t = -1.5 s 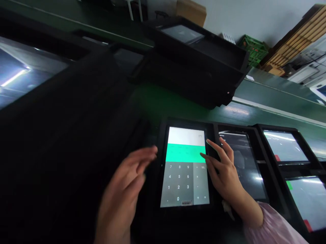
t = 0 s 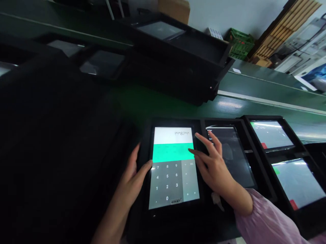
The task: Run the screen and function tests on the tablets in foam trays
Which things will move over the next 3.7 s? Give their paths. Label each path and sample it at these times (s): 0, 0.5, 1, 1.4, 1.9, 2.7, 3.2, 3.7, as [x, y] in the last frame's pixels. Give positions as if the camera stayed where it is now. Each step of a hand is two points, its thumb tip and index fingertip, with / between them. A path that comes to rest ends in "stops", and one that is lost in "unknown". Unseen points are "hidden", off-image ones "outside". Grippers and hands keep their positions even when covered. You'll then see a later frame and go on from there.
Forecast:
left hand: [149, 154]/[141, 142] [152, 145]/[146, 136] [157, 135]/[148, 126] [154, 135]/[146, 126] [155, 136]/[145, 127] [165, 140]/[146, 124] [157, 131]/[147, 120] [155, 131]/[147, 121]
right hand: [197, 156]/[188, 152] [231, 147]/[223, 140] [257, 149]/[244, 143] [245, 151]/[234, 149] [228, 160]/[217, 157] [237, 147]/[226, 145] [229, 142]/[222, 135] [239, 142]/[229, 144]

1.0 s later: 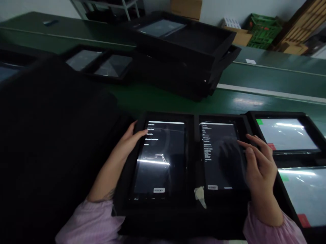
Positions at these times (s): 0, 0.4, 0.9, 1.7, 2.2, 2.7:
left hand: [148, 128]/[143, 120] [145, 129]/[142, 120] [145, 129]/[141, 121] [154, 134]/[142, 118] [147, 125]/[143, 114] [147, 125]/[143, 116]
right hand: [249, 148]/[237, 141] [236, 149]/[225, 146] [215, 158]/[206, 153] [226, 144]/[217, 142] [221, 138]/[215, 131] [230, 139]/[220, 140]

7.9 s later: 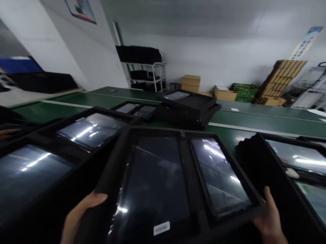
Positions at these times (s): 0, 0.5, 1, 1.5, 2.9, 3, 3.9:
black foam tray with two tablets: [188, 180] [197, 187] [193, 182] stops
right hand: [259, 184]/[237, 183] [233, 192]/[238, 189] [226, 178]/[230, 176] [223, 168]/[229, 165] [206, 202]/[205, 175] [211, 196]/[216, 176] [229, 191]/[241, 185]

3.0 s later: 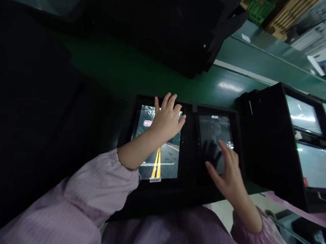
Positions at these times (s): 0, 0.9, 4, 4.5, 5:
left hand: [182, 114]/[182, 110] [188, 108]/[190, 112] unknown
right hand: [210, 161]/[218, 142] [232, 157]/[238, 145] [231, 72]/[220, 93] [210, 113]/[214, 112] [239, 155]/[241, 145]

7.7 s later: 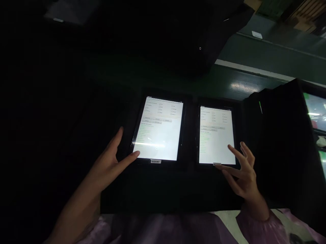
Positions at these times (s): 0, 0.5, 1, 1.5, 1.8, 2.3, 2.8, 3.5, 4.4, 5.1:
left hand: [141, 147]/[123, 127] [153, 152]/[125, 128] [144, 141]/[123, 122] [140, 149]/[124, 125] [141, 150]/[125, 124] [140, 144]/[127, 121] [140, 152]/[125, 121] [129, 130]/[126, 124] [127, 127]/[124, 121] [126, 129]/[121, 119]
right hand: [225, 167]/[216, 167] [227, 161]/[219, 155] [234, 162]/[224, 161] [208, 164]/[202, 164] [215, 162]/[208, 163] [210, 162]/[204, 162] [212, 161]/[204, 160] [231, 132]/[224, 130] [219, 140]/[212, 141] [237, 131]/[229, 130]

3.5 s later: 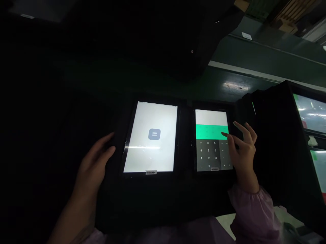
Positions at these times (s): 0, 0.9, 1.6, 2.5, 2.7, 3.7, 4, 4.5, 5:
left hand: [118, 141]/[115, 133] [115, 138]/[112, 130] [114, 141]/[108, 128] [119, 133]/[122, 125] [122, 125]/[124, 118] [140, 138]/[127, 120] [137, 137]/[126, 119] [132, 138]/[127, 118] [131, 138]/[126, 117]
right hand: [226, 135]/[220, 133] [216, 144]/[209, 145] [233, 134]/[225, 132] [186, 138]/[178, 138] [172, 134]/[167, 130] [156, 150]/[147, 147] [180, 133]/[173, 132] [176, 134]/[170, 130] [212, 128]/[205, 124]

